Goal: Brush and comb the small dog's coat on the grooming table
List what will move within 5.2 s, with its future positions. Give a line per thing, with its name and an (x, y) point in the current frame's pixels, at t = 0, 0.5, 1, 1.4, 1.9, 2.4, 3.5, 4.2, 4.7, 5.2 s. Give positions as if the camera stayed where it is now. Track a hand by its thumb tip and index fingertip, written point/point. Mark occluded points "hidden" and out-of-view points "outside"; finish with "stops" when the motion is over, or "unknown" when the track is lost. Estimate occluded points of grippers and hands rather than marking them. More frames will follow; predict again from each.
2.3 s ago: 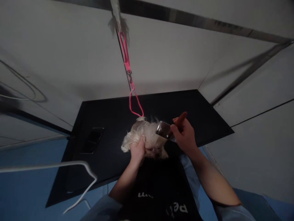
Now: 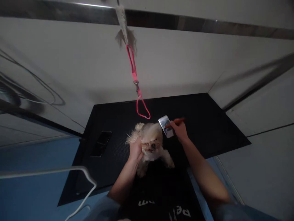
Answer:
slicker brush with orange wooden handle: (170, 125) (159, 190) (159, 148) (162, 158) (176, 124) (178, 121) (144, 172) (141, 172) (144, 171) (147, 157)
small cream-white dog: (151, 146) (153, 149) (152, 146) (152, 146) (152, 137) (152, 136) (148, 142) (148, 144) (148, 144) (147, 141)
left hand: (145, 136)/(143, 135) (153, 131)/(151, 129) (156, 130)/(154, 127) (153, 128)/(153, 126) (148, 123)/(146, 120) (165, 122)/(163, 123) (155, 119)/(154, 121) (157, 122)/(156, 126) (155, 122)/(153, 126) (154, 123)/(153, 128)
right hand: (171, 122)/(174, 124) (173, 193)/(163, 197) (152, 164)/(148, 162) (157, 159)/(154, 155) (167, 132)/(164, 132) (168, 130)/(165, 131) (149, 174)/(150, 172) (142, 177)/(142, 178) (141, 170)/(142, 173) (140, 172)/(142, 173)

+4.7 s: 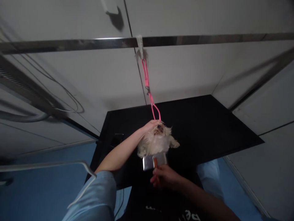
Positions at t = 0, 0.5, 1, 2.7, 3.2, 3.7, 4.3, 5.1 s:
slicker brush with orange wooden handle: (155, 163) (157, 151) (147, 159) (152, 151) (151, 164) (153, 169) (153, 162) (151, 148)
small cream-white dog: (157, 139) (156, 137) (153, 139) (153, 137) (153, 143) (153, 144) (152, 141) (148, 137)
left hand: (162, 119)/(161, 123) (161, 120)/(161, 125) (159, 121)/(158, 126) (158, 122)/(156, 127) (158, 122)/(155, 128) (158, 122)/(156, 128) (158, 121)/(155, 128) (155, 120)/(152, 127)
right hand: (153, 162)/(154, 166) (151, 164)/(153, 166) (145, 168)/(148, 171) (150, 165)/(150, 167) (150, 164)/(151, 168) (150, 176)/(152, 181) (150, 166)/(151, 171) (145, 165)/(146, 168)

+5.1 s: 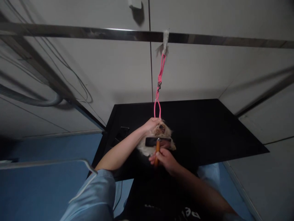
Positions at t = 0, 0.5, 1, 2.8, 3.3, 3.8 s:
slicker brush with orange wooden handle: (158, 146) (150, 174) (159, 150) (155, 153) (150, 165) (155, 166)
small cream-white dog: (157, 135) (157, 142) hidden (157, 139) (157, 140) (159, 142)
right hand: (152, 162)/(151, 165) (152, 166)/(151, 172) (155, 163)/(154, 166) (150, 164)/(150, 170) (150, 166)/(148, 170) (153, 172)/(152, 176)

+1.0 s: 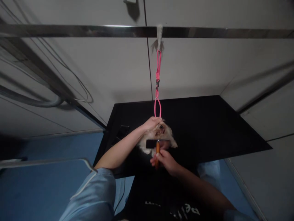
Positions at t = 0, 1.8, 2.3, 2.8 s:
slicker brush with orange wooden handle: (158, 147) (154, 151) (149, 162) (154, 163)
right hand: (154, 160)/(154, 164) (149, 162)/(149, 167) (148, 163)/(148, 168) (152, 169)/(151, 173)

